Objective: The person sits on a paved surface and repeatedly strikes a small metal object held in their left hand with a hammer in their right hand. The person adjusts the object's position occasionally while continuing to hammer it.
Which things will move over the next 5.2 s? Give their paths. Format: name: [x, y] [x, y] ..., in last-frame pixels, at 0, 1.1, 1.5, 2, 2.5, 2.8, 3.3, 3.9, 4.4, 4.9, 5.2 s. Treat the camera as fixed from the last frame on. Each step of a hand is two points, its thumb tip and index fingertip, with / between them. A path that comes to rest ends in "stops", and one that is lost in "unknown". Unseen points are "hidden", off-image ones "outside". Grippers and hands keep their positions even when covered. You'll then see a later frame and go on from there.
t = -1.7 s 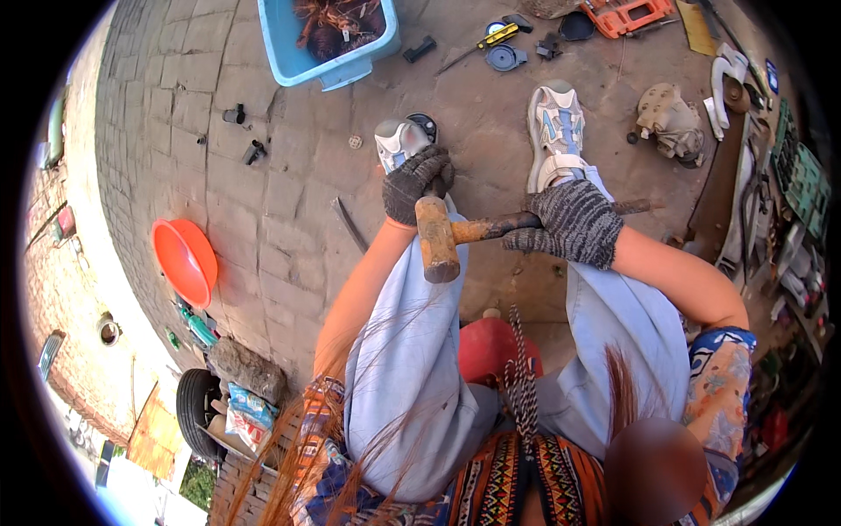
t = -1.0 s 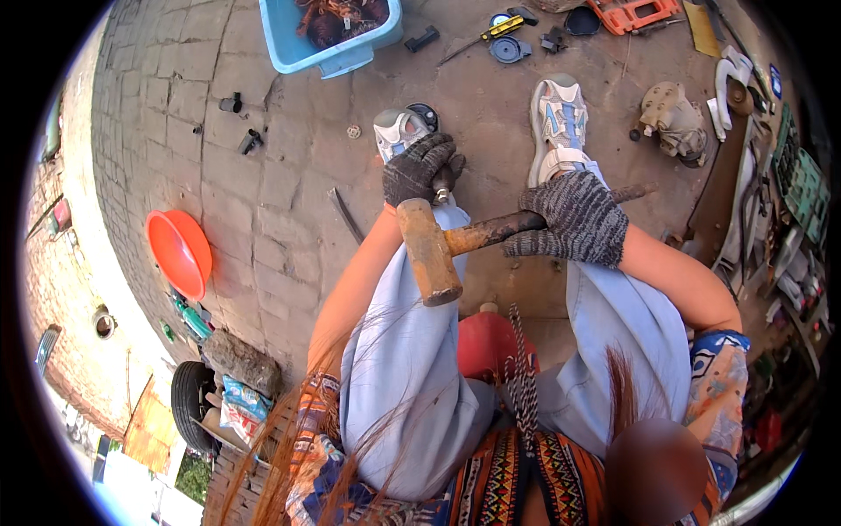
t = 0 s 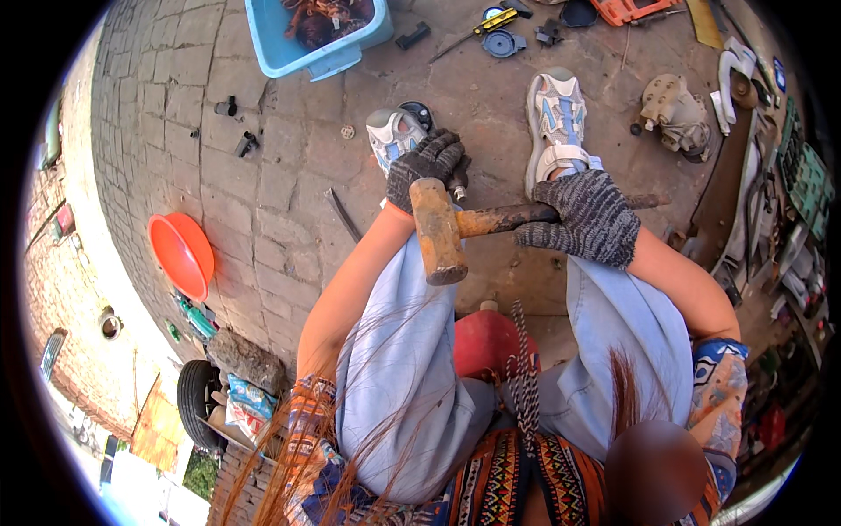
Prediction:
rusty sledge hammer: [465, 224] [497, 246] [487, 292] [503, 274] [485, 240] [487, 221] [606, 71] [599, 76] stops
dark cylindrical metal part with shaft: [457, 179] [460, 175] [453, 178] [450, 178] [434, 166] [401, 173] [336, 189] [310, 182] [302, 178] [426, 198] [434, 200]
left hand: [462, 166]/[459, 151] [456, 163]/[461, 147] [447, 159]/[454, 142] [450, 159]/[453, 142] [433, 148]/[441, 130] [436, 172]/[443, 150] [360, 149]/[367, 139] [334, 143]/[345, 135] [321, 139]/[333, 131] [434, 190]/[442, 166] [445, 192]/[452, 165]
right hand: [521, 242]/[540, 199] [550, 265]/[558, 214] [540, 284]/[550, 230] [553, 278]/[561, 224] [538, 249]/[554, 209] [541, 236]/[559, 202] [613, 119]/[627, 123] [433, 105]/[405, 93] [429, 117]/[420, 103] [439, 140]/[444, 145] [428, 135]/[428, 148]

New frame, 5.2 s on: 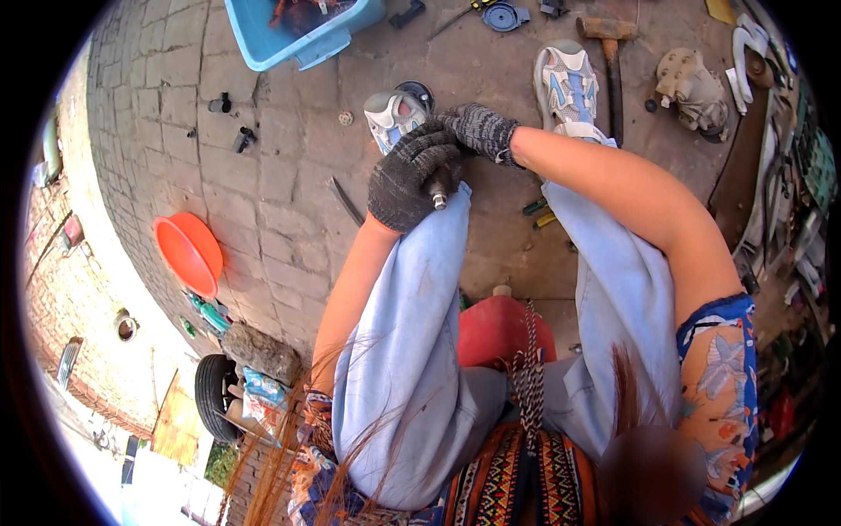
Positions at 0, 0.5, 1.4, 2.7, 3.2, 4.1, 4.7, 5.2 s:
rusty sledge hammer: [610, 47] [610, 47] [610, 47] [646, 50] [540, 220] [457, 295] [458, 228] [433, 245]
dark cylindrical metal part with shaft: [439, 185] [445, 183] [437, 189] [427, 185] [435, 187] [441, 183] [431, 177] [410, 170]
left hand: [450, 177]/[456, 148] [454, 173]/[464, 148] [450, 175]/[456, 158] [439, 181]/[443, 167] [446, 181]/[451, 160] [447, 179]/[451, 161] [438, 170]/[444, 156] [425, 154]/[432, 137]
right hand: [429, 116]/[431, 130] [431, 119]/[442, 129] [464, 100]/[467, 108] [639, 109]/[644, 116] [583, 226]/[601, 189] [526, 281]/[546, 226] [514, 235]/[550, 201] [500, 249]/[531, 208]

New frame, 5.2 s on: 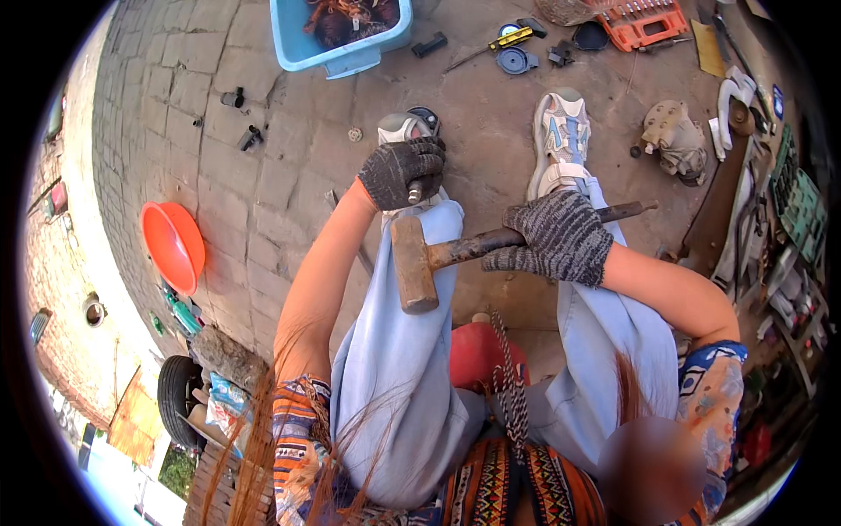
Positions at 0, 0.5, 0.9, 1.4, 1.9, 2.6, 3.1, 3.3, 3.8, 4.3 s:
rusty sledge hammer: [442, 255] [440, 242] [457, 226] [467, 214] [472, 210] [489, 245] [475, 279] [483, 210] [501, 242] [510, 235]
dark cylindrical metal part with shaft: [415, 189] [420, 177] [443, 180] [452, 182] [455, 179] [456, 177] [443, 187] [445, 187] [451, 187] [463, 177]
left hand: [431, 177]/[440, 162] [434, 176]/[443, 157] [450, 178]/[460, 160] [457, 176]/[463, 160] [458, 172]/[465, 155] [460, 177]/[464, 162] [449, 176]/[459, 160] [451, 171]/[460, 154] [461, 184]/[465, 169] [470, 175]/[473, 161]
right hand: [495, 269]/[525, 235] [491, 255]/[527, 232] [506, 244]/[531, 223] [513, 236]/[542, 217] [516, 234]/[543, 220] [536, 264]/[554, 228] [531, 279]/[546, 228] [525, 233]/[553, 211] [539, 263]/[554, 223] [546, 252]/[551, 224]

